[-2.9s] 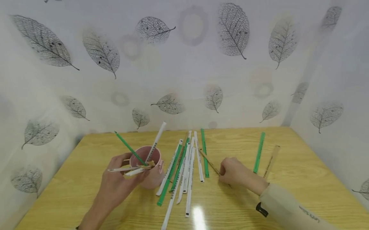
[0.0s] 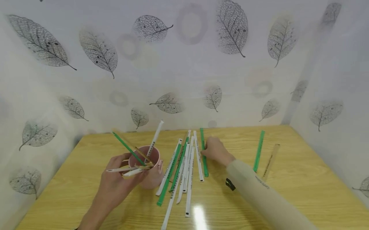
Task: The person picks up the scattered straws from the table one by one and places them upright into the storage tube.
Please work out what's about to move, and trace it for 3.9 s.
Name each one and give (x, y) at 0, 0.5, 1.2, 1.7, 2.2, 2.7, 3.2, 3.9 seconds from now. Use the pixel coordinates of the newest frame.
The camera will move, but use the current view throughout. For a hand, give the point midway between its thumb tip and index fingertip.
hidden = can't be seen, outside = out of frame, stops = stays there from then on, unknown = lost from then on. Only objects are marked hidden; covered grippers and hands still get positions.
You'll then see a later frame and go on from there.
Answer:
green wrapped straw: (204, 153) (207, 151) (175, 118) (152, 135) (148, 147) (143, 161) stops
right hand: (204, 154) (207, 152) (173, 132) (152, 149) unknown

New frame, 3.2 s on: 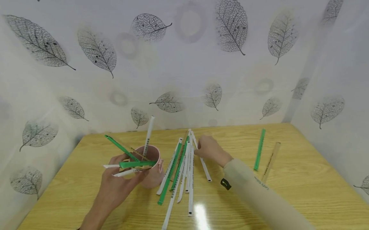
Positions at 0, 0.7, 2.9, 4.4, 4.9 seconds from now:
white wrapped straw: (201, 157) (204, 157) (149, 143) (132, 147) (132, 147)
white wrapped straw: (184, 174) (184, 174) (184, 174) (200, 168) (189, 130)
right hand: (197, 153) (201, 152) (153, 152) (193, 156) (188, 130)

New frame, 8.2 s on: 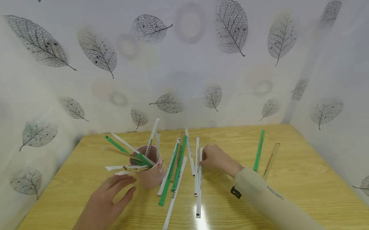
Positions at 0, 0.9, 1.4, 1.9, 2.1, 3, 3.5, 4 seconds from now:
white wrapped straw: (200, 183) (216, 177) (197, 133) (182, 130) (174, 134) (163, 149) (159, 155) (159, 159)
left hand: (135, 185) (138, 177) (140, 180) (145, 180) (145, 179) (142, 173) (140, 165) (146, 164)
right hand: (201, 164) (206, 163) (198, 132) (187, 127) (176, 133) unknown

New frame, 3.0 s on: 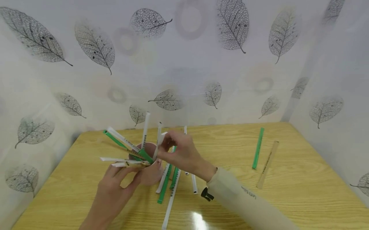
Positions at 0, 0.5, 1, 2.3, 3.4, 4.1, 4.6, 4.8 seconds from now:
white wrapped straw: (163, 147) (158, 153) (158, 158) stops
white wrapped straw: (194, 181) (194, 181) (192, 166) (196, 137) (161, 134) (155, 138) stops
left hand: (141, 172) (138, 163) (145, 163) (147, 161) stops

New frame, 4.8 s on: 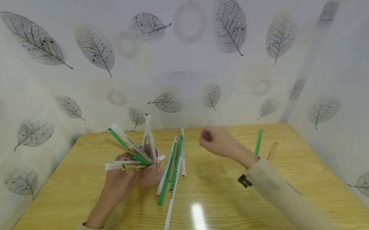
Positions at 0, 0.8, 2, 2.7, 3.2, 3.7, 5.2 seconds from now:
brown paper-wrapped straw: (272, 152) (265, 166) (257, 131) (202, 127) (176, 115) (161, 126) (155, 140)

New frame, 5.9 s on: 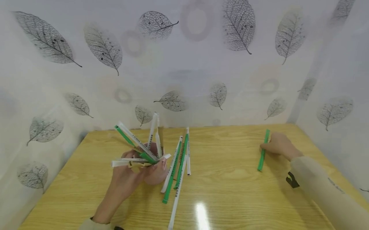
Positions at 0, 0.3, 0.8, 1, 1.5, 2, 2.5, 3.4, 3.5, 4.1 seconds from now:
green wrapped straw: (264, 150) (266, 152) (252, 137) (239, 127) (203, 112) (177, 116) (163, 137) (160, 144) stops
white wrapped straw: (189, 153) (189, 153) (189, 153) (189, 153) (189, 153) (189, 153) (189, 153) (188, 153) (188, 152) (207, 154)
left hand: (151, 163) (150, 164) (154, 161) (152, 161) (148, 161) (147, 159) (147, 159) (147, 157) (147, 157) (147, 160)
right hand: (266, 147) (264, 148) (251, 138) (239, 127) (202, 116) (175, 123) (163, 146) (188, 151) (190, 153) (205, 153)

